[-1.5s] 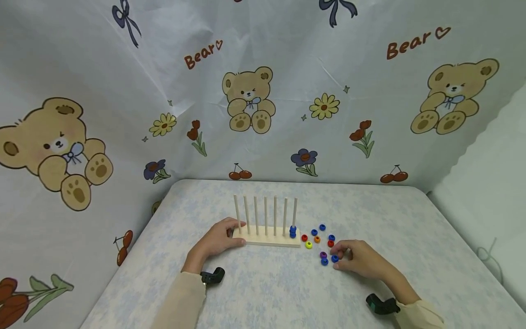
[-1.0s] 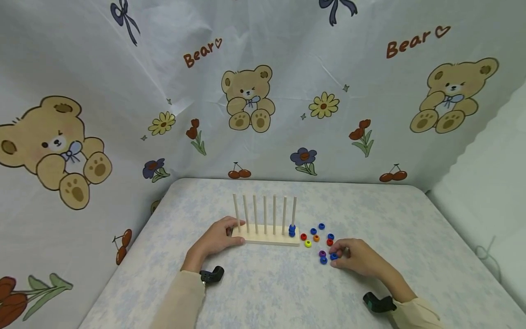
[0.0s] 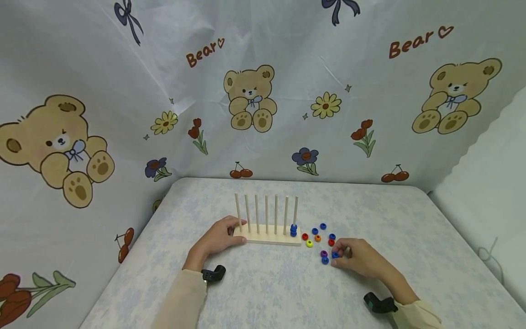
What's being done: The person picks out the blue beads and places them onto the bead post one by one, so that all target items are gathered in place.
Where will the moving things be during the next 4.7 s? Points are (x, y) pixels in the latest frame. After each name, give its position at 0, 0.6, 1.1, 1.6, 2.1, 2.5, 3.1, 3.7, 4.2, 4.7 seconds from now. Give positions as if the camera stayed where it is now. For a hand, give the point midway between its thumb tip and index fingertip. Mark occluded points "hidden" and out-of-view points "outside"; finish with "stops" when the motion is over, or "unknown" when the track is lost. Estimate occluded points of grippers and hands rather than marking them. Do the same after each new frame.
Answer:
blue bead: (335, 255) (331, 243) (321, 229) (319, 214) (312, 205) (306, 198) (298, 196) (298, 197) (297, 198) (297, 201)
right hand: (335, 260) (332, 247) (321, 234) (319, 218) (312, 208) (305, 201) (297, 198) stops

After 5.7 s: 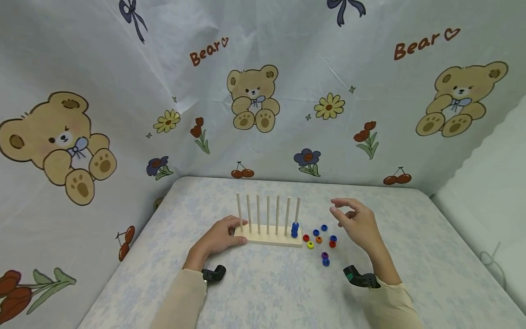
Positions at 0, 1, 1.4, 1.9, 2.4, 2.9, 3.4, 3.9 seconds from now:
right hand: (335, 206) (337, 222) (337, 233) (335, 240) stops

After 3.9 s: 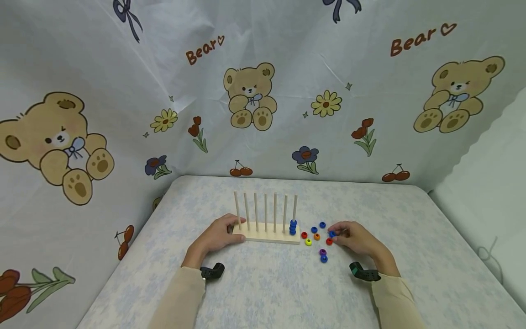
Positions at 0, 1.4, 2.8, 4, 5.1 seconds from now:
blue bead: (332, 234) (334, 212) (320, 188) (304, 189) (298, 193)
right hand: (335, 237) (336, 215) (322, 190) (304, 190) (298, 194)

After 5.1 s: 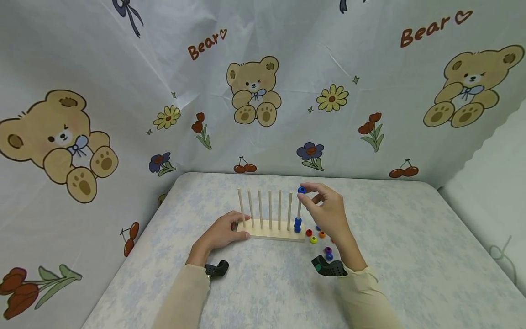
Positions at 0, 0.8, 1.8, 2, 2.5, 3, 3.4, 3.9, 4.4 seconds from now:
blue bead: (302, 190) (302, 193) (298, 216) stops
right hand: (303, 192) (302, 194) (323, 188) (336, 184) (338, 189) (336, 200) (335, 210) (333, 215) (331, 220)

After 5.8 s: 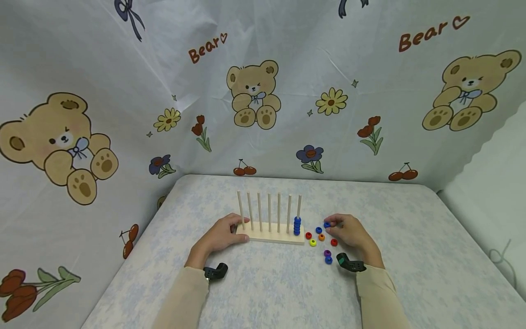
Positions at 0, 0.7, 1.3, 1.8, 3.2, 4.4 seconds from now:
blue bead: (327, 225) (327, 225) (327, 224) (328, 222) (333, 198) (324, 188)
right hand: (330, 227) (329, 227) (329, 227) (330, 224) (335, 200) (327, 190)

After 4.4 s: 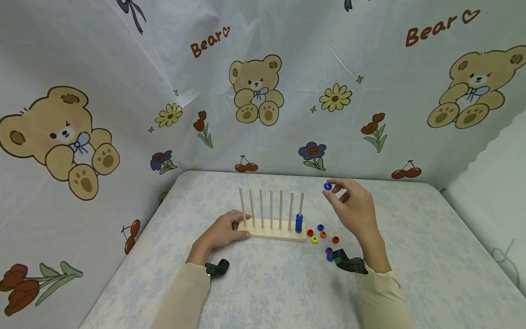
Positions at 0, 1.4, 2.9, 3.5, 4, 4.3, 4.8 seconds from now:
blue bead: (328, 186) (304, 192) (304, 193) (304, 194) (303, 195) (300, 213) (300, 213)
right hand: (330, 187) (306, 194) (304, 195) (304, 196) (304, 196) (306, 192) (319, 188)

